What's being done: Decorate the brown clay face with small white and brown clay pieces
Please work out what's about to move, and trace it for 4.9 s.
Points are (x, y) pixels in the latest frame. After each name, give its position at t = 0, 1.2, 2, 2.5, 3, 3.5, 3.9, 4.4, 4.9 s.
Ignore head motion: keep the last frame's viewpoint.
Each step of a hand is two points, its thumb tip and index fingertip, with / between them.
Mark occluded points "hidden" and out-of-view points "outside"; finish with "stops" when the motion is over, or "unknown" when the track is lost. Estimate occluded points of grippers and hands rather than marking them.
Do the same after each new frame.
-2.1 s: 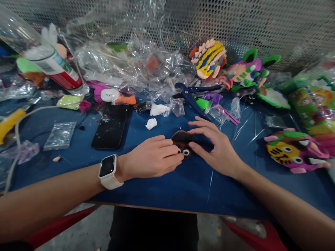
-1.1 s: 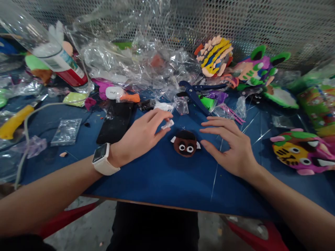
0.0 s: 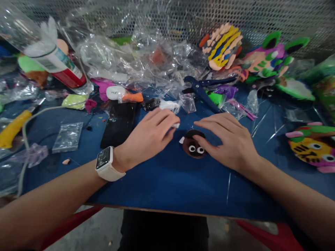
brown clay face: (194, 144) (197, 136) (199, 124) (196, 138) (198, 141) stops
white clay lump: (176, 125) (160, 130) (160, 130) (160, 130) (160, 130) (160, 130) (171, 128) (195, 148) (186, 147)
black clay in clear wrapper: (152, 105) (153, 104) (165, 118) (169, 120) (186, 141) (171, 137) (160, 133) (147, 130) (147, 130)
left hand: (173, 128)/(180, 127) (149, 108)/(155, 100) (156, 119)/(168, 108) (166, 122)/(170, 117) (178, 139)/(186, 135) (158, 121)/(166, 114) (169, 129)/(173, 127) (190, 148)/(191, 138) (187, 146)/(186, 147)
right hand: (195, 135)/(191, 128) (202, 124)/(200, 120) (203, 126)/(201, 112) (199, 129)/(198, 120) (202, 144)/(198, 142) (199, 144)/(195, 147) (198, 143)/(194, 144) (195, 150)/(188, 148) (203, 139)/(195, 142)

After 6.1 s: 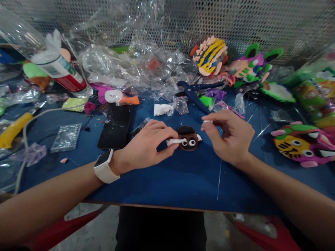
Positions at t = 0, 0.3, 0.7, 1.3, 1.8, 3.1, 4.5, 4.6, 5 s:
white clay lump: (174, 142) (173, 140) (168, 131) (165, 131) (163, 126) (162, 129) stops
small white clay piece: (206, 123) (195, 131) (194, 129) (197, 129) hidden (192, 138) (190, 139) (190, 139) (186, 148)
left hand: (177, 143)/(177, 141) (176, 140)/(177, 138) (169, 133)/(170, 131) (165, 132)/(167, 130) (168, 136)/(174, 132) (171, 138)/(176, 136) (171, 138)/(176, 136) (171, 138)/(176, 137) (178, 148)/(186, 147)
right hand: (204, 123)/(199, 121) (195, 131)/(189, 130) (193, 131)/(188, 128) (193, 130)/(190, 129) (193, 129)/(184, 128) (186, 139)/(187, 137) (187, 140)/(183, 136) (186, 141)/(183, 139) (183, 151)/(189, 144)

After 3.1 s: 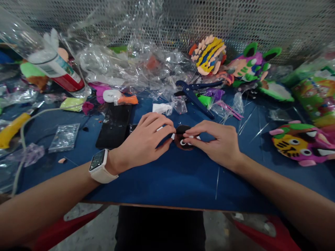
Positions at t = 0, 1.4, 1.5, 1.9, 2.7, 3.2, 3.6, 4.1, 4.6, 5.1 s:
small white clay piece: (190, 137) (188, 138) (188, 139) (185, 147) (181, 151) (179, 153) hidden hidden hidden hidden
left hand: (169, 138)/(175, 135) (169, 138)/(174, 136) (169, 138)/(175, 136) (176, 148)/(184, 146) (177, 153)/(185, 153) (178, 152)/(184, 152) (178, 153)/(186, 156) (180, 155)/(183, 156) (179, 156)/(182, 156) (179, 154)/(186, 155)
right hand: (184, 138)/(185, 136) (186, 139)/(182, 136) (185, 140)/(182, 138) (181, 150)/(187, 143) (180, 154)/(186, 140) (180, 154)/(185, 138) (178, 159)/(185, 141) (178, 161)/(180, 141) (177, 161)/(179, 140) (178, 159)/(181, 137)

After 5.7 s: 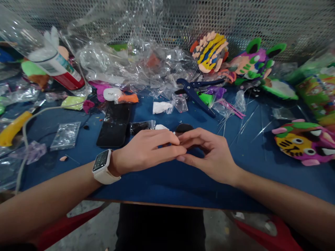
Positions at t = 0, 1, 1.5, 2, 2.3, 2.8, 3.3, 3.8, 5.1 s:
left hand: (180, 153)/(184, 153) (180, 156)/(184, 157) (180, 153)/(183, 151) (180, 153)/(183, 152) (179, 151)/(183, 149) (180, 153)/(182, 150) (177, 155)/(186, 152) (183, 153)/(177, 154) (182, 159)/(178, 158)
right hand: (176, 160)/(178, 140) (178, 160)/(180, 139) (177, 161)/(178, 136) (179, 158)/(178, 135) (180, 156)/(180, 136) (178, 156)/(180, 135) (177, 159)/(178, 136) (176, 159)/(177, 139) (183, 153)/(175, 148)

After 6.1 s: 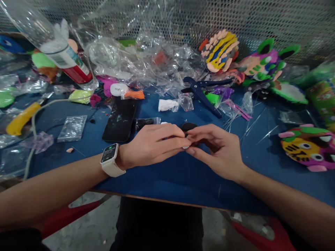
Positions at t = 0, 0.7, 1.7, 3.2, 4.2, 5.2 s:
left hand: (185, 148)/(188, 146) (185, 145)/(188, 142) (184, 148)/(181, 147) (182, 147)/(176, 143) (176, 143)/(177, 145) (178, 145)/(176, 145)
right hand: (186, 151)/(187, 135) (185, 146)/(189, 134) (183, 153)/(187, 135) (196, 137)/(196, 128) (198, 134)/(197, 130) (189, 144)/(185, 147)

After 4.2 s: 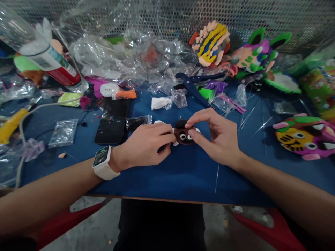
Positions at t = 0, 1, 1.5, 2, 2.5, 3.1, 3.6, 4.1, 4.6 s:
left hand: (170, 142)/(171, 144) (172, 143)/(171, 144) (173, 143)/(171, 143) (178, 146)/(169, 143) (175, 143)/(169, 145) (158, 128)/(156, 127) (157, 129)/(162, 125) (173, 135)/(178, 134) (175, 138)/(176, 139)
right hand: (191, 132)/(189, 127) (183, 141)/(179, 145) (183, 141)/(178, 147) (182, 142)/(178, 147) (182, 142)/(178, 147) (182, 143)/(176, 147) (182, 142)/(177, 145) (180, 139)/(177, 136) (184, 138)/(183, 143)

